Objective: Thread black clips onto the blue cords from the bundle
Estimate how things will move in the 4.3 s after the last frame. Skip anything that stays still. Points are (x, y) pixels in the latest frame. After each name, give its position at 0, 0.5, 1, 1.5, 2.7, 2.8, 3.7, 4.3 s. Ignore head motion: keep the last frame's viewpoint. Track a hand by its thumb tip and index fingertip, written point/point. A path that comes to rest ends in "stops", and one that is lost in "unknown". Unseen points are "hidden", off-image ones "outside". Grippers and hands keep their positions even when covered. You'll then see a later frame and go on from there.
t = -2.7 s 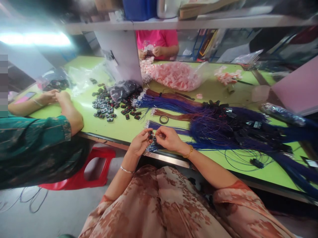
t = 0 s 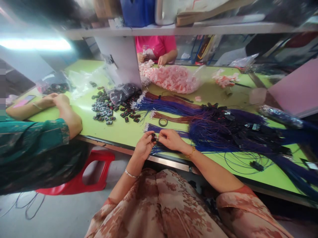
small black clip: (154, 138) (156, 137) (157, 138) (156, 136) (156, 136) (156, 136) (159, 137) (167, 120)
thin brown cord: hidden hidden hidden (190, 119) (190, 127) (190, 131) (192, 136) (200, 128)
left hand: (153, 136)/(153, 132) (155, 136)/(153, 133) (157, 135)/(154, 133) (156, 134)/(154, 132) (155, 134)/(153, 132) (155, 134)/(153, 131) (159, 135)/(156, 134) (150, 128)/(149, 124)
right hand: (160, 138)/(163, 141) (158, 137)/(162, 142) (159, 138)/(160, 141) (169, 117)/(169, 118) (161, 130)/(161, 131) (163, 132)/(162, 134) (162, 136)/(162, 136) (175, 123)/(173, 122)

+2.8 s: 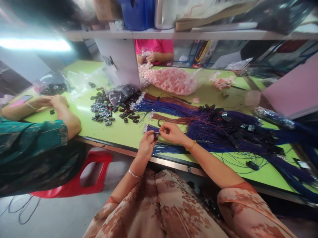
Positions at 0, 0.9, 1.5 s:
small black clip: (156, 137) (158, 138) (166, 121)
thin brown cord: (189, 132) (191, 137) (198, 128)
left hand: (155, 134)/(153, 132) (158, 136)/(156, 134) (150, 129)/(149, 125)
right hand: (162, 133)/(162, 134) (162, 136)/(161, 137) (174, 124)/(172, 123)

